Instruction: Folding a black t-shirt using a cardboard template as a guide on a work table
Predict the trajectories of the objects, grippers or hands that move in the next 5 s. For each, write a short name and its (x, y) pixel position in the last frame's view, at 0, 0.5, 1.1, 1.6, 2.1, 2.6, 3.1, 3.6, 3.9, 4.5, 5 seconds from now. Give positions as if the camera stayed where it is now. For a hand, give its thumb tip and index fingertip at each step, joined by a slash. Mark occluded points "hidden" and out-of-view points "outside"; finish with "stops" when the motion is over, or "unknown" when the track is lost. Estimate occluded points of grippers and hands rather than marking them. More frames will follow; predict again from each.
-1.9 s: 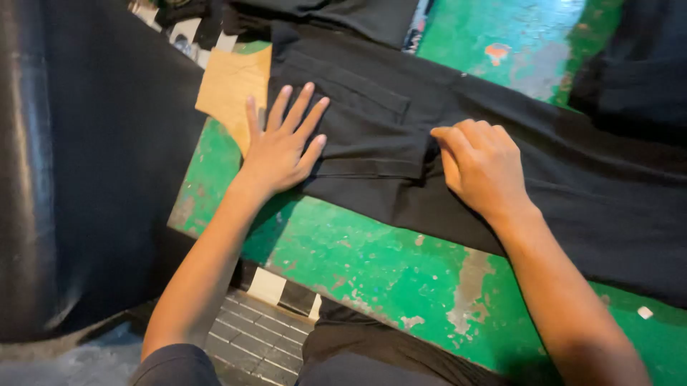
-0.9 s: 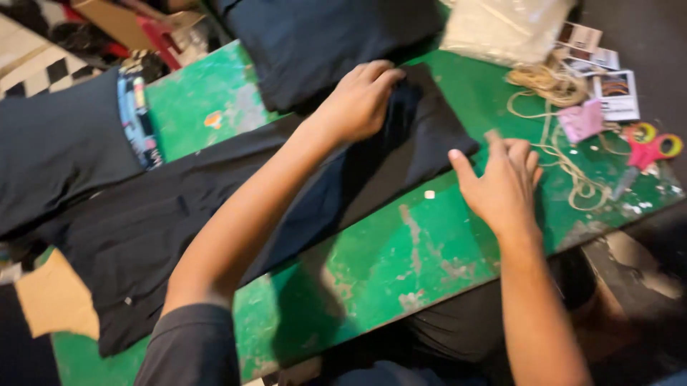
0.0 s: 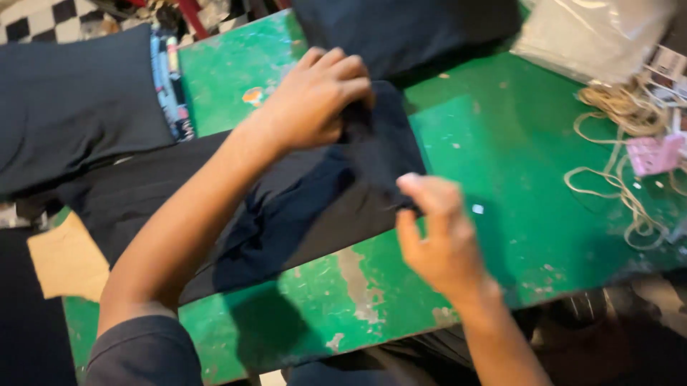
black t-shirt: (258, 209) (249, 204) (244, 199) (244, 197) (254, 197) (254, 197) (254, 197) (254, 198) (249, 195) stops
left hand: (343, 118)/(368, 104) (327, 140)/(324, 123) (314, 121)/(325, 110) (368, 129)/(361, 91) (365, 140)/(363, 100) (374, 138)/(362, 102) (405, 179)/(413, 167) (403, 173)/(414, 146) (400, 192)/(398, 161) (380, 215)/(370, 177) (366, 232)/(344, 188)
right hand: (406, 207)/(409, 184) (382, 213)/(361, 200) (359, 218)/(345, 208) (383, 129)/(376, 101) (375, 160)/(374, 115) (430, 252)/(417, 212) (414, 224)/(417, 206) (419, 218)/(421, 212) (408, 152)/(398, 134) (357, 142)/(355, 103) (368, 130)/(369, 97)

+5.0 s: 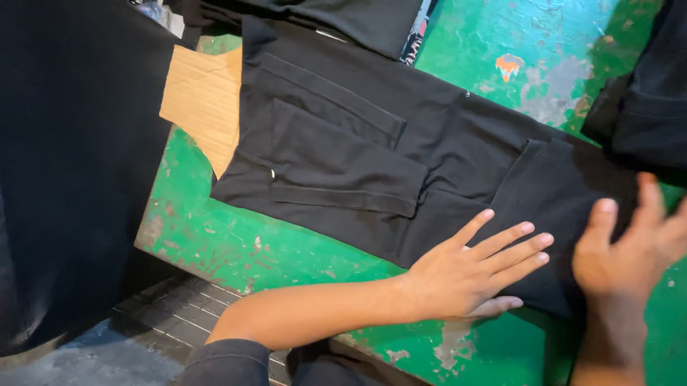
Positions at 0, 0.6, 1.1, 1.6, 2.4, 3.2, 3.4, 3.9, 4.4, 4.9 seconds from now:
black t-shirt: (419, 166) (424, 169) (447, 163) (455, 247) (498, 277) stops
brown cardboard template: (204, 100) (204, 100) (210, 98) (222, 171) (266, 192) stops
left hand: (520, 303)/(548, 256) (396, 173)/(413, 155) (232, 149)/(199, 126) (251, 232)/(220, 197) (393, 198)/(375, 154) (392, 189)/(387, 142) (393, 192)/(389, 142) (541, 263)/(551, 211) (574, 209)/(571, 151) (405, 101)/(419, 92)
right hand: (606, 207)/(648, 177) (597, 228)/(634, 221) (608, 222)/(611, 221) (642, 322)/outside (427, 251)/(429, 216) (401, 205)/(417, 158) (470, 218)/(497, 172) (603, 249)/(644, 212) (612, 254)/(648, 216) (603, 253)/(639, 215)

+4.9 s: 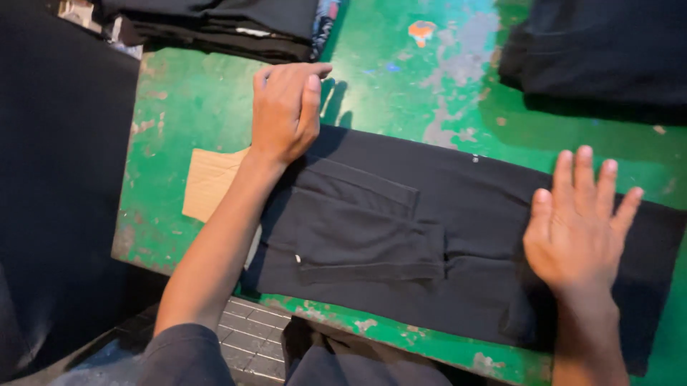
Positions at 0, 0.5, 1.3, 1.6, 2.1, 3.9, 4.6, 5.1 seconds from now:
left hand: (311, 79)/(331, 71) (270, 139)/(278, 117) (274, 148)/(277, 109) (275, 147)/(276, 108) (494, 236)/(518, 190) (239, 235)/(246, 203) (278, 250)/(249, 211) (277, 247)/(251, 209)
right hand: (539, 198)/(567, 156) (401, 156)/(393, 121) (363, 117)/(378, 58) (497, 119)/(513, 73) (570, 173)/(585, 143) unknown

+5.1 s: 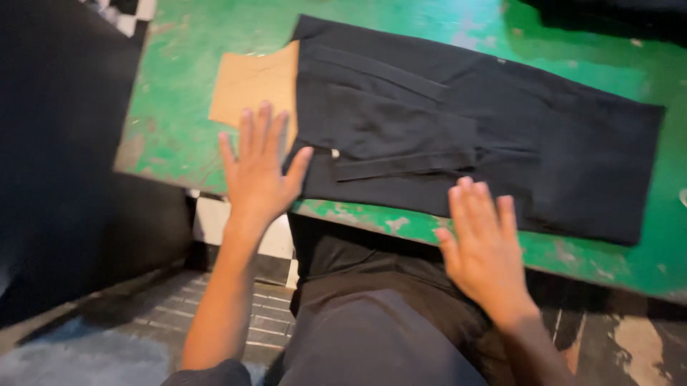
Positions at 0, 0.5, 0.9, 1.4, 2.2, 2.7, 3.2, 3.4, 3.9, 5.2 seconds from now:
left hand: (308, 153)/(284, 113) (408, 172)/(415, 126) (416, 155)/(422, 138) (427, 163)/(430, 142) (436, 159)/(437, 148) (458, 170)/(472, 128) (392, 122)/(381, 78) (397, 126)/(385, 84) (395, 123)/(386, 83) (324, 284)/(330, 260)
right hand: (439, 234)/(451, 191) (503, 164)/(507, 140) (494, 153)/(503, 147) (475, 159)/(484, 146) (468, 172)/(480, 147) (457, 186)/(485, 139) (409, 130)/(422, 81) (404, 132)/(413, 90) stops

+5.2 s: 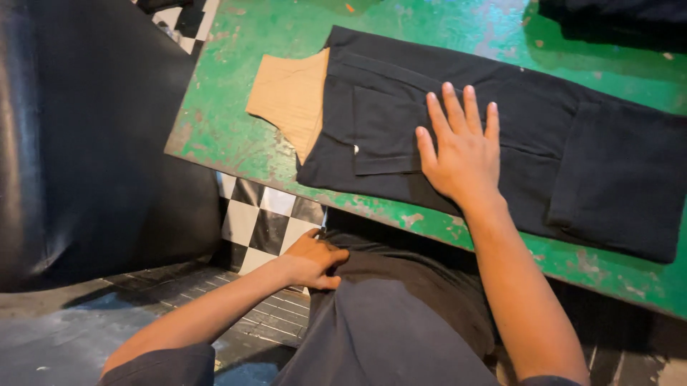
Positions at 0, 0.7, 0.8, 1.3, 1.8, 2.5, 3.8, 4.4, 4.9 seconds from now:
left hand: (337, 283)/(345, 261) (339, 285)/(348, 261) (336, 289)/(348, 263) (341, 292)/(346, 264) (329, 300)/(342, 279) (334, 293)/(341, 276) (415, 129)/(417, 93) (395, 105)/(385, 70) (320, 90)/(312, 60)
right hand: (419, 133)/(431, 98) (419, 130)/(430, 96) (419, 129)/(430, 96) (418, 129)/(429, 96) (418, 130)/(430, 96) (420, 130)/(431, 97) (443, 122)/(450, 90) (425, 133)/(438, 99) (425, 134)/(436, 101)

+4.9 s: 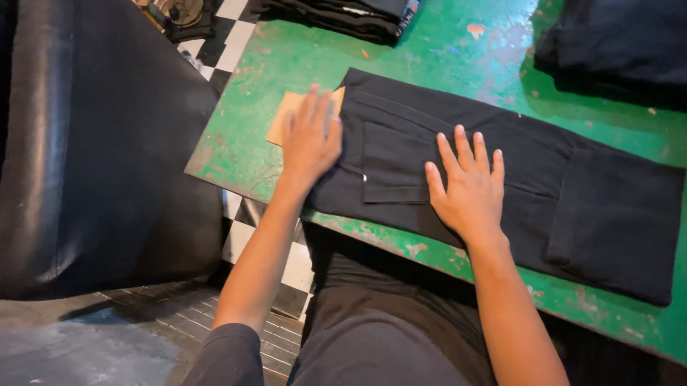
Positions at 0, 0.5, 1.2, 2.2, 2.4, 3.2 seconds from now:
left hand: (334, 121)/(328, 94) (302, 114)/(301, 97) (419, 147)/(420, 114) (407, 139)/(417, 110) (418, 152)/(426, 122) (419, 158)/(425, 123)
right hand: (429, 166)/(440, 137) (428, 166)/(439, 136) (428, 166)/(439, 137) (495, 152)/(491, 130) (480, 155)/(486, 133) (464, 161)/(477, 137)

